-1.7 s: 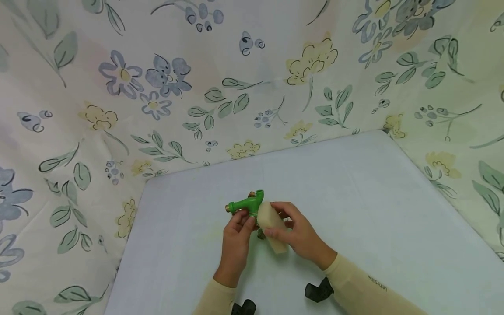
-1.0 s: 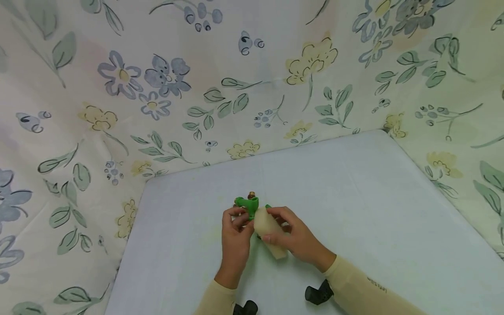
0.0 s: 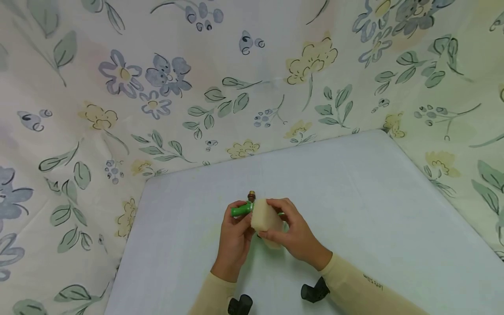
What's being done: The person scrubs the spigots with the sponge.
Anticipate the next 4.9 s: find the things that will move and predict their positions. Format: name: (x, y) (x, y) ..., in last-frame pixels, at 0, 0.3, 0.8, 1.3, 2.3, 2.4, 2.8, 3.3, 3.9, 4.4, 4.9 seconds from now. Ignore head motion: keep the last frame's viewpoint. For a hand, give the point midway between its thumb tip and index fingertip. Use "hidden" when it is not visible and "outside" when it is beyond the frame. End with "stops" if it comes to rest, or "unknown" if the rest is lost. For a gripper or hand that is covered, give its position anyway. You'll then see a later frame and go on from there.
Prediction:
beige sponge: (267, 221) (273, 214) (273, 217) (268, 221) (275, 215) (276, 215) (272, 219) (270, 219) (273, 219) (267, 222) (285, 205)
green spigot: (245, 208) (248, 210) (248, 211) (245, 210) (250, 213) (251, 213) (248, 210) (247, 210) (250, 210) (241, 204) (198, 208)
left hand: (249, 210) (249, 210) (250, 212) (248, 211) (252, 215) (252, 214) (250, 211) (249, 212) (249, 212) (229, 198) (195, 212)
right hand: (262, 218) (269, 207) (269, 208) (266, 216) (272, 206) (272, 206) (269, 213) (267, 213) (269, 212) (264, 216) (283, 198)

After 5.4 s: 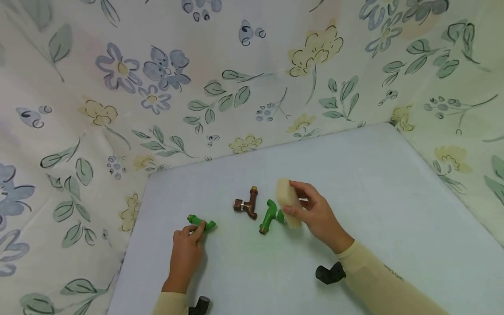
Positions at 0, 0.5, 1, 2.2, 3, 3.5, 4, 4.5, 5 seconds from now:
beige sponge: (288, 203) (290, 204) (294, 207) (277, 214) (278, 212) (283, 206) (283, 208) (273, 218) (273, 220)
brown spigot: (248, 205) (248, 205) (248, 205) (259, 202) (263, 214) (262, 216) (260, 213) (256, 199) (255, 200)
left hand: (202, 230) (208, 221) (228, 188) (248, 194) (257, 204) (258, 205) (256, 202) (252, 197) (252, 199)
right hand: (287, 196) (289, 197) (292, 200) (275, 207) (275, 205) (280, 199) (280, 200) (270, 213) (268, 215)

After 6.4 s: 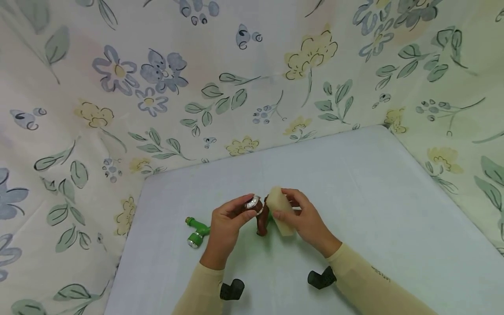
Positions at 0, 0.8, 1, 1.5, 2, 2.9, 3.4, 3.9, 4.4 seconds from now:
beige sponge: (280, 210) (268, 221) (268, 221) (270, 219) (276, 212) (276, 214) (266, 224) (269, 222) (273, 214)
brown spigot: (261, 212) (252, 198) (252, 198) (254, 201) (259, 212) (259, 211) (250, 200) (251, 204) (254, 205)
left hand: (252, 205) (247, 198) (247, 198) (249, 201) (253, 204) (252, 204) (245, 201) stops
right hand: (278, 202) (263, 218) (263, 218) (266, 215) (272, 208) (273, 208) (263, 220) (266, 216) (271, 206)

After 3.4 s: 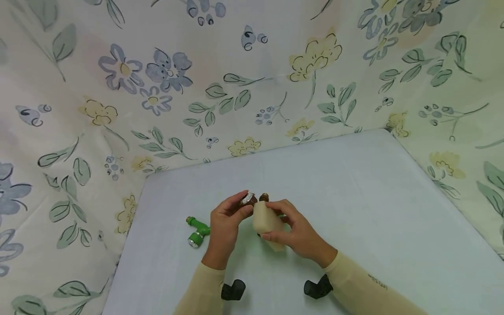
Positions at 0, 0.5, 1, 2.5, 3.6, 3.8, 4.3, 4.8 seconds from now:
beige sponge: (269, 225) (272, 223) (276, 215) (278, 215) (278, 214) (279, 214) (286, 207) (281, 211)
brown spigot: (253, 200) (253, 205) (257, 206) (259, 206) stops
right hand: (265, 220) (268, 217) (274, 207) (275, 206) (275, 207) (276, 205) (283, 199) (278, 203)

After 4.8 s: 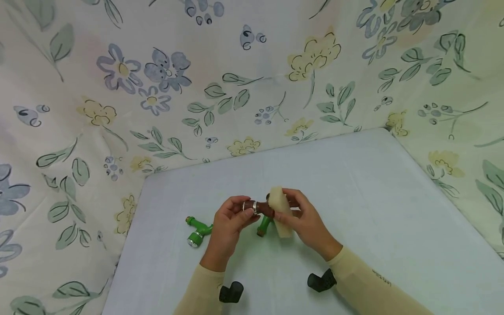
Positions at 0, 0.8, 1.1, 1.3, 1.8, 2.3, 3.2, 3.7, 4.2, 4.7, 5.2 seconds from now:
left hand: (250, 206) (252, 208) (265, 216) (266, 219) stops
right hand: (277, 203) (275, 207) (274, 208) (271, 208) (275, 206) (281, 199) (270, 211) (270, 211) (277, 204) (280, 200) (272, 208)

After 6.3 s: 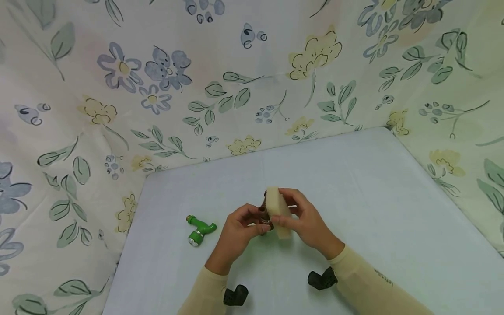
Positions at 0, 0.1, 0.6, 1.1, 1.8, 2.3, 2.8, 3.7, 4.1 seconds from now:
beige sponge: (278, 212) (279, 211) (284, 206) (275, 216) (272, 224) (277, 220) (277, 221) (275, 224) (278, 219)
brown spigot: (265, 211) (266, 211) (268, 212) (262, 207) (256, 196) (259, 202) (260, 201) (260, 200) (264, 203)
left hand: (266, 223) (266, 223) (267, 225) (264, 219) (259, 210) (262, 214) stops
right hand: (275, 205) (276, 204) (281, 197) (271, 208) (270, 217) (272, 210) (273, 212) (271, 213) (274, 209)

